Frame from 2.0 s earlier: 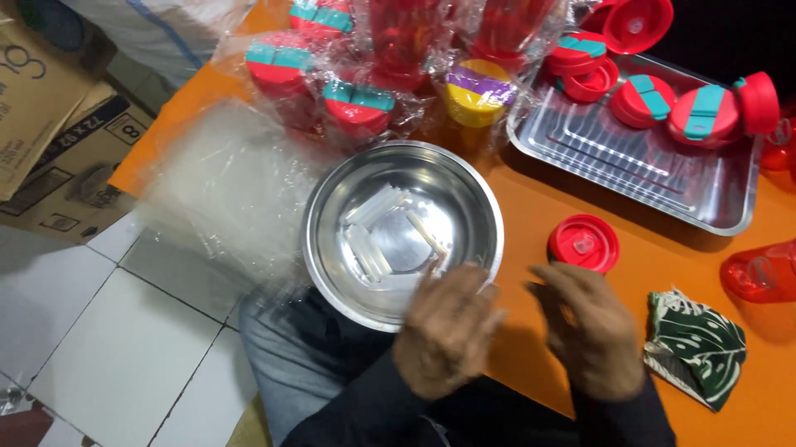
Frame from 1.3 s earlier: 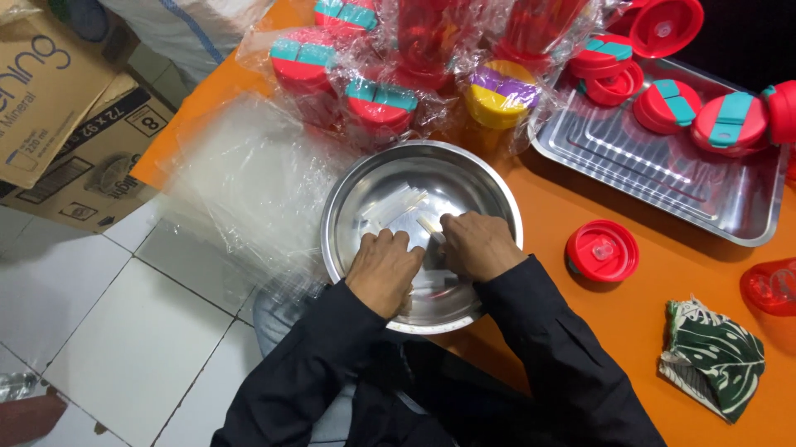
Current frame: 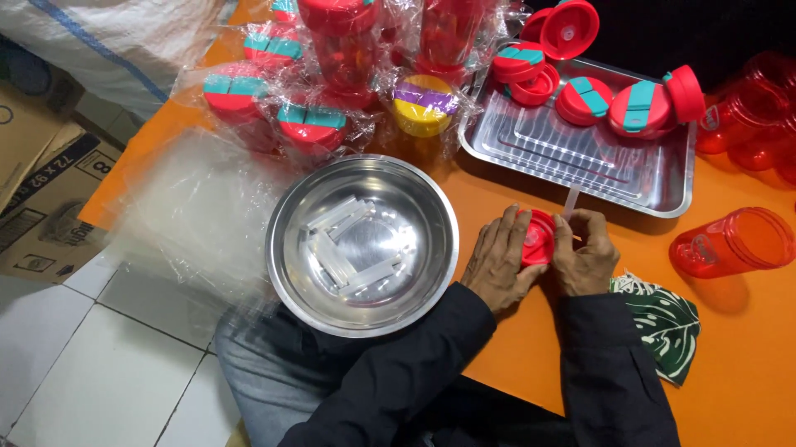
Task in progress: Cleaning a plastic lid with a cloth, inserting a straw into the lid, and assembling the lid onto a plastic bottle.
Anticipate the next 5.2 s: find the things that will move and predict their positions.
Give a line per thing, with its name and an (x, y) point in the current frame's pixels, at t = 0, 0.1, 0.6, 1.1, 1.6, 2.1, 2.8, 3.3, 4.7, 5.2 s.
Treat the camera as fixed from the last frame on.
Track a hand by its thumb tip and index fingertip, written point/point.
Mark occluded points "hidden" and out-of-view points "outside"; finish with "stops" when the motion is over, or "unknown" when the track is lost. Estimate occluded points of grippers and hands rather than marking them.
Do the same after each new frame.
translucent plastic straw: (570, 205) (571, 204) (576, 207) (559, 213) (553, 213) (551, 213) (548, 214) (546, 214) (551, 218) (543, 218)
left hand: (547, 261)/(529, 208) (544, 261)/(526, 202) (554, 251)/(533, 203) (531, 231)/(533, 222) (526, 234)/(529, 223) (526, 232)/(530, 222) (523, 233)/(529, 224) (527, 234)/(521, 228) (534, 234)/(531, 223) (543, 267)/(523, 191)
right hand: (560, 215)/(570, 216) (560, 213)/(571, 216) (566, 208)/(573, 205) (540, 218)/(546, 209) (535, 220)/(536, 213) (534, 219)/(535, 209) (533, 221)/(546, 196) (533, 222)/(533, 211) (533, 225)/(558, 193) (625, 281)/(651, 264)

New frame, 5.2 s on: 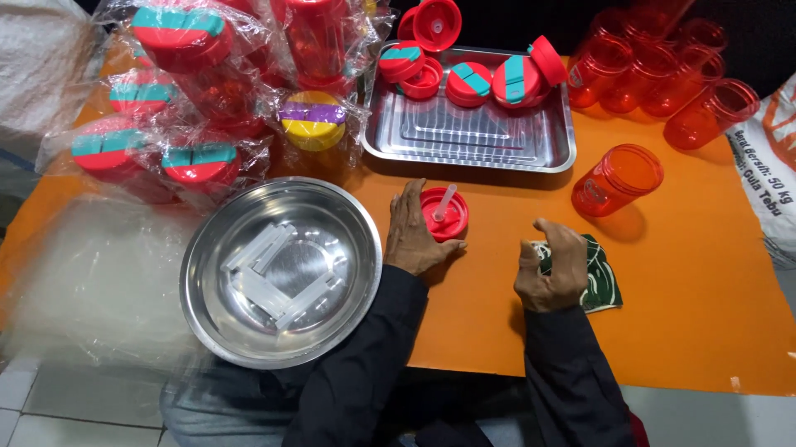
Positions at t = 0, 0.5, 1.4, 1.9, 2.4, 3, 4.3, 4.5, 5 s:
red lid with teal flip tab: (442, 214) (443, 214) (428, 203) (420, 202) (437, 207) (439, 207) (437, 211) (442, 213) (444, 210)
translucent plastic straw: (444, 202) (446, 195) (433, 173) (428, 162) (466, 174) (467, 184) (464, 177) (460, 188) (473, 185)
green and white leaf-patterned cloth: (587, 272) (565, 276) (454, 228) (491, 187) (448, 198) (501, 175) (458, 207) (488, 180) (496, 194)
left hand: (463, 246)/(425, 181) (467, 241)/(429, 194) (452, 215)/(399, 179) (426, 196)/(403, 181) (446, 205)/(430, 183) (458, 220)/(423, 184) (408, 187)/(441, 193) (421, 194)/(442, 198) (435, 201)/(439, 189)
right hand: (523, 240)/(540, 220) (527, 288)/(547, 262) (454, 213)/(451, 208) (504, 203)/(502, 169) (465, 206)/(456, 194) (512, 184)/(504, 167) (467, 209)/(445, 204) (491, 185)/(497, 167) (497, 182)/(493, 179)

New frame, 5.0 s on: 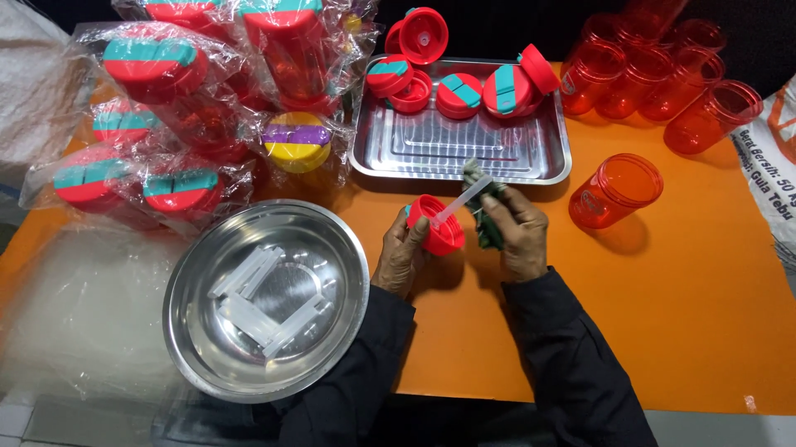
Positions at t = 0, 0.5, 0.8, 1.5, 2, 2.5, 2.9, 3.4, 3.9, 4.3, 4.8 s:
translucent plastic straw: (463, 199) (465, 201) (465, 197) (459, 190) (450, 199) (459, 192) (470, 201) (448, 195) (447, 197) (448, 202) (464, 199)
green and white leaf-patterned cloth: (485, 209) (484, 220) (499, 208) (438, 207) (469, 186) (488, 188) (499, 192) (466, 226) (472, 188) (470, 188) (503, 195)
left hand: (424, 216)/(428, 203) (430, 221)/(425, 199) (429, 221)/(424, 198) (451, 234)/(409, 186) (460, 243)/(410, 191) (451, 237)/(408, 193) (447, 230)/(427, 204) (396, 204)/(433, 213) (404, 207)/(424, 214) (428, 221)/(416, 207) (449, 231)/(419, 195)
right hand: (485, 196)/(481, 193) (473, 202)/(476, 217) (498, 190)/(494, 197) (454, 218)/(443, 215) (489, 200)/(480, 185) (491, 188)/(499, 166) (504, 179)/(502, 173) (460, 216)/(454, 208) (495, 198)/(487, 177) (491, 199)/(483, 184) (506, 193)/(510, 179)

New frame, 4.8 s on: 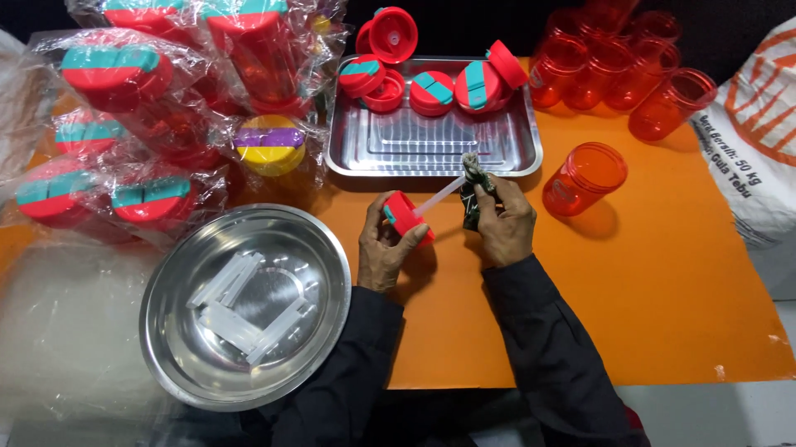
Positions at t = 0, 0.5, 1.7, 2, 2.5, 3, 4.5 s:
red lid with teal flip tab: (405, 217) (402, 222) (394, 230) (367, 206) (413, 178) (424, 185) (416, 189)
translucent plastic straw: (440, 195) (434, 198) (448, 209) (422, 200) hidden hidden hidden
green and white leaf-patterned cloth: (474, 189) (521, 252) (526, 272) stops
translucent red plastic bottle: (583, 180) (583, 180) (515, 197) (442, 212) (428, 216) (431, 220) (417, 224)
left hand: (426, 228)/(395, 194) (417, 227)/(388, 196) (423, 251)/(372, 202) (411, 229)/(331, 161) (441, 206)/(401, 142) (449, 214)/(415, 153) (438, 223)/(382, 184)
right hand: (480, 187)/(483, 173) (522, 235)/(530, 233) (494, 209)/(538, 159) (427, 232)/(465, 176) (397, 232)/(443, 179) (402, 232)/(438, 180) (433, 242)/(433, 197)

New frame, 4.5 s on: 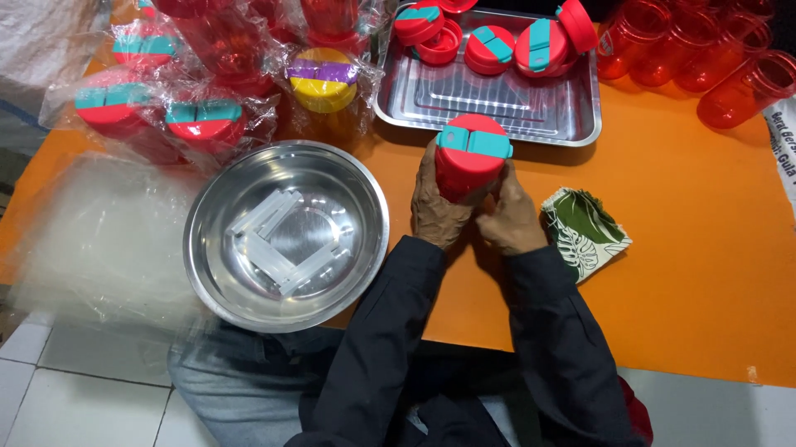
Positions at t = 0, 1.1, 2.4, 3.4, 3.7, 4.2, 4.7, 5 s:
right hand: (481, 205)/(488, 158) (456, 189)/(447, 114) (441, 183)/(466, 123) (444, 143)/(493, 134) (492, 185)/(445, 116) (436, 176)/(495, 132) (472, 183)/(440, 93) (436, 174)/(471, 95)

